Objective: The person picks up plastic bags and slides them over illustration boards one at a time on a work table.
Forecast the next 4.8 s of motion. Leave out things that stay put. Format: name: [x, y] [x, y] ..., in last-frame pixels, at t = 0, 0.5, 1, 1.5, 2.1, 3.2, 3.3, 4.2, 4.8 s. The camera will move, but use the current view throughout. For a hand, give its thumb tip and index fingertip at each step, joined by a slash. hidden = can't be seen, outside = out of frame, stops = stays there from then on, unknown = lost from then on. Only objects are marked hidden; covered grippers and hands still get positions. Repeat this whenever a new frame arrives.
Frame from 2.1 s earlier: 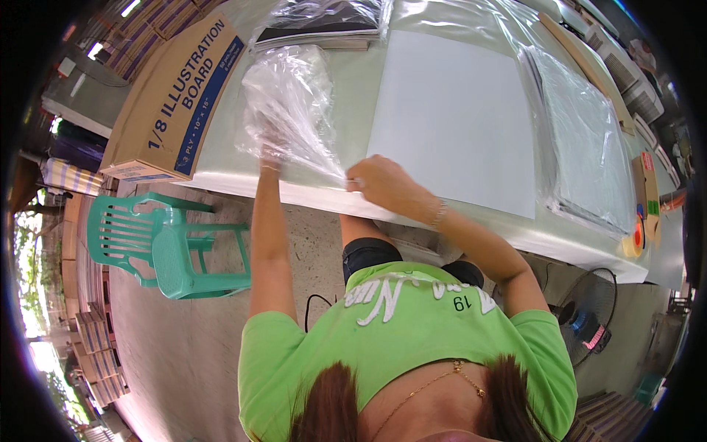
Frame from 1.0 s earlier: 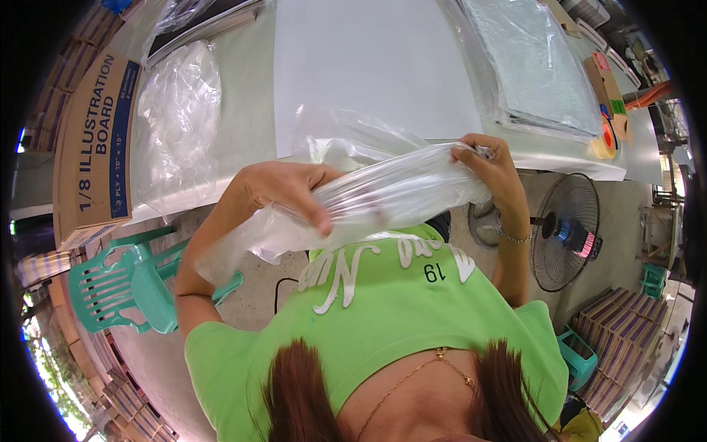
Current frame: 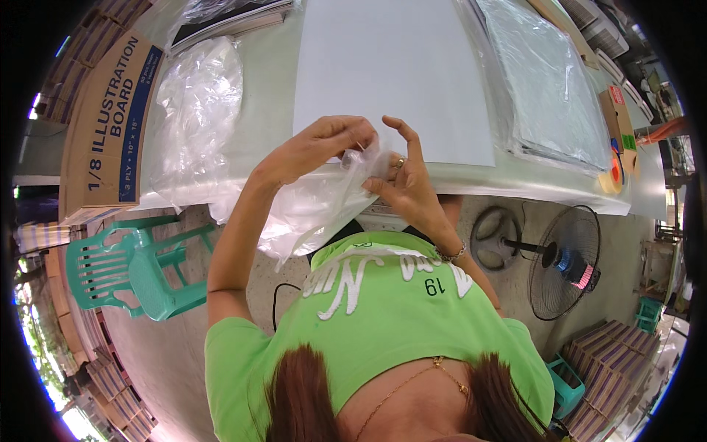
clear plastic bag: [315, 210] [317, 222] [318, 227] [353, 184] [356, 227] [428, 191] [428, 193] [424, 172] [390, 191]
left hand: [370, 129]/[373, 150] [378, 159]/[370, 160] [378, 170]/[368, 170] [291, 135]/[295, 138] [369, 150]/[389, 173] [340, 229]/[355, 205] [336, 214]/[355, 198] [250, 224]/[294, 194] [263, 194]/[260, 183]
right hand: [366, 185]/[385, 124] [369, 179]/[382, 126] [384, 188]/[378, 151] [507, 135]/[497, 127] [432, 226]/[420, 219] [577, 165]/[560, 128] [540, 153]/[528, 128] [576, 139]/[563, 113] [494, 187]/[495, 168]

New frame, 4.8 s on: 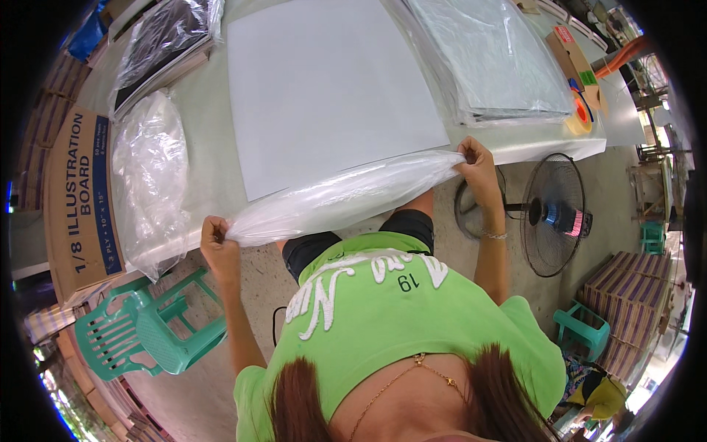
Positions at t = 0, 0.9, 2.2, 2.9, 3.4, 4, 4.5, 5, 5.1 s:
clear plastic bag: [348, 199] [354, 196] hidden hidden hidden hidden outside outside [305, 26]
black and white illustration board: [329, 88] [320, 91] outside outside outside outside outside [301, 67] [314, 96]
left hand: [231, 234]/[225, 225] [265, 218]/[247, 184] unknown

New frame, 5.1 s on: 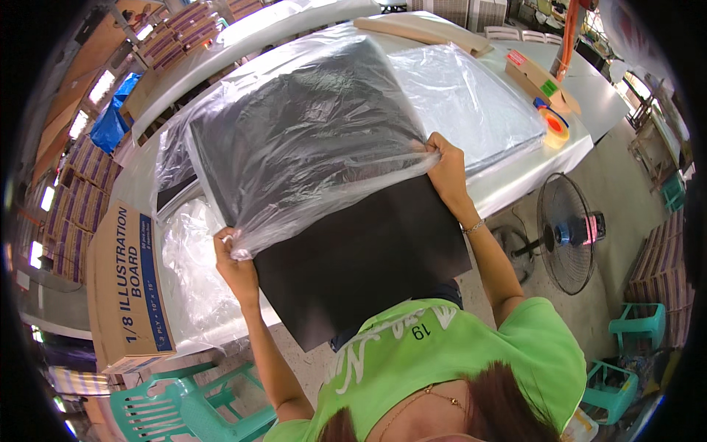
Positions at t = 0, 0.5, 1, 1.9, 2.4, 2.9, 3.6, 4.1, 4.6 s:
clear plastic bag: [309, 144] [344, 209] [354, 237] [350, 232] [347, 237] [346, 218] [459, 94] [450, 90] [436, 90]
black and white illustration board: [329, 197] [351, 231] [359, 242] [352, 234] [347, 237] [346, 218] [459, 94] [450, 90] [436, 90]
left hand: [241, 241]/[234, 232] [270, 302]/[264, 282] [293, 343]/[288, 322] [303, 354]/[297, 335] [297, 368]/[291, 353] [318, 338]/[300, 328] [324, 324]/[316, 321] [333, 311]/[326, 310] [330, 310]/[322, 309]
right hand: [418, 148]/[432, 154] [453, 224]/[447, 214] [469, 255]/[457, 241] [471, 261]/[464, 249] [482, 268]/[479, 261] [448, 245]/[446, 223] [545, 121]/[545, 111] [533, 118]/[546, 117] [484, 136]/[483, 127]

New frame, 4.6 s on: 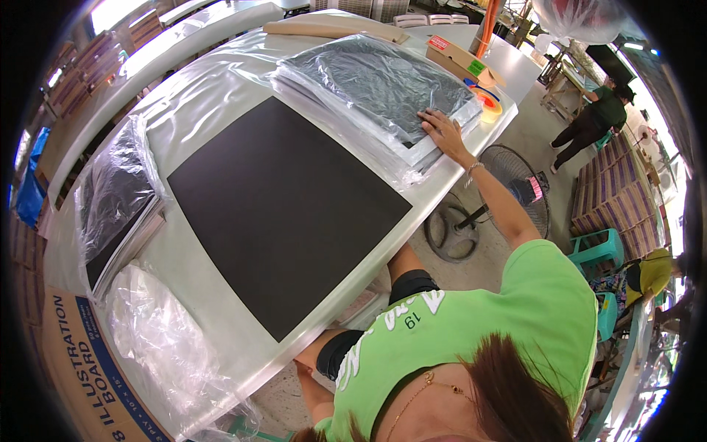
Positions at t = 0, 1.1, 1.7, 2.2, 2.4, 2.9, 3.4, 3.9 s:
clear plastic bag: [378, 83] [385, 96] stops
black and white illustration board: [378, 83] [385, 96] stops
pile of clear plastic bags: [164, 343] [164, 343] [164, 343] [163, 351] [157, 354] [150, 336] [148, 332] [150, 350]
left hand: [301, 338]/[293, 339] [305, 334]/[296, 334] [261, 389]/[263, 389] [217, 406]/[199, 401] [211, 403]/[172, 405] [174, 410]/[153, 405] [185, 388]/[163, 384] [190, 372]/[173, 370]
right hand: [426, 124]/[423, 115] [432, 123]/[434, 126] [303, 194]/[303, 191] [226, 400]/[213, 404] [199, 382]/[186, 387] [198, 375]/[168, 372] [172, 352]/[155, 352] [163, 340]/[159, 344]

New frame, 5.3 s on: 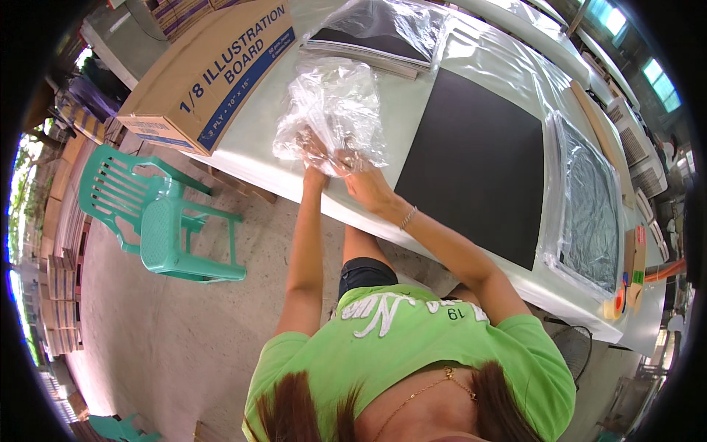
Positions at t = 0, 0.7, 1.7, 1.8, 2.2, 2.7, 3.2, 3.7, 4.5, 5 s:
clear plastic bag: [331, 133] [370, 180] [459, 234] [460, 233] [468, 227] [495, 208] [477, 227] [462, 236] [462, 230] [456, 233]
left hand: [338, 154]/[333, 136] [328, 134]/[323, 118] [481, 194]/[482, 202] [483, 186]/[485, 193] [495, 188]/[497, 192] [473, 200]/[470, 208] [469, 209]/[469, 189] [444, 208]/[450, 177] [489, 176]/[482, 179] [480, 179]/[471, 179]
right hand: [349, 176]/[336, 166] [440, 270]/[427, 258] [517, 201]/[514, 200] [514, 201]/[512, 196] [507, 212]/[512, 202] [552, 224]/[547, 213] [545, 231]/[539, 226] [543, 239]/[537, 234] [538, 232]/[528, 232] [525, 234]/[521, 230]

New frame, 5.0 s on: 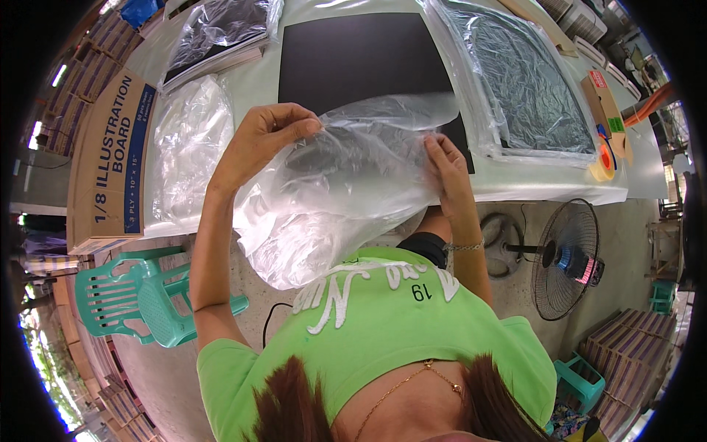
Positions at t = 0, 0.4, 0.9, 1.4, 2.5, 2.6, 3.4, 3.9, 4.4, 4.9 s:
clear plastic bag: [337, 188] [284, 185] [262, 178] [313, 176] [312, 144] [313, 139] [282, 205] [282, 188] [289, 169] [258, 152]
left hand: [316, 124]/[316, 127] [337, 136]/[336, 143] [280, 84]/[293, 85] [255, 123]/[267, 108] [176, 227]/[227, 138] [220, 225]/[233, 142] [247, 115]/[256, 79] [234, 121]/[273, 115] [272, 166]/[282, 172] [282, 173]/[280, 177]
right hand: [430, 140]/[425, 138] [378, 137]/[377, 109] [300, 108]/[310, 92] [347, 62]/[349, 61] [445, 69]/[419, 56] [444, 71]/[419, 58] [340, 114]/[340, 79] [311, 104]/[311, 114] [342, 76]/[334, 92] [309, 157]/[290, 123]

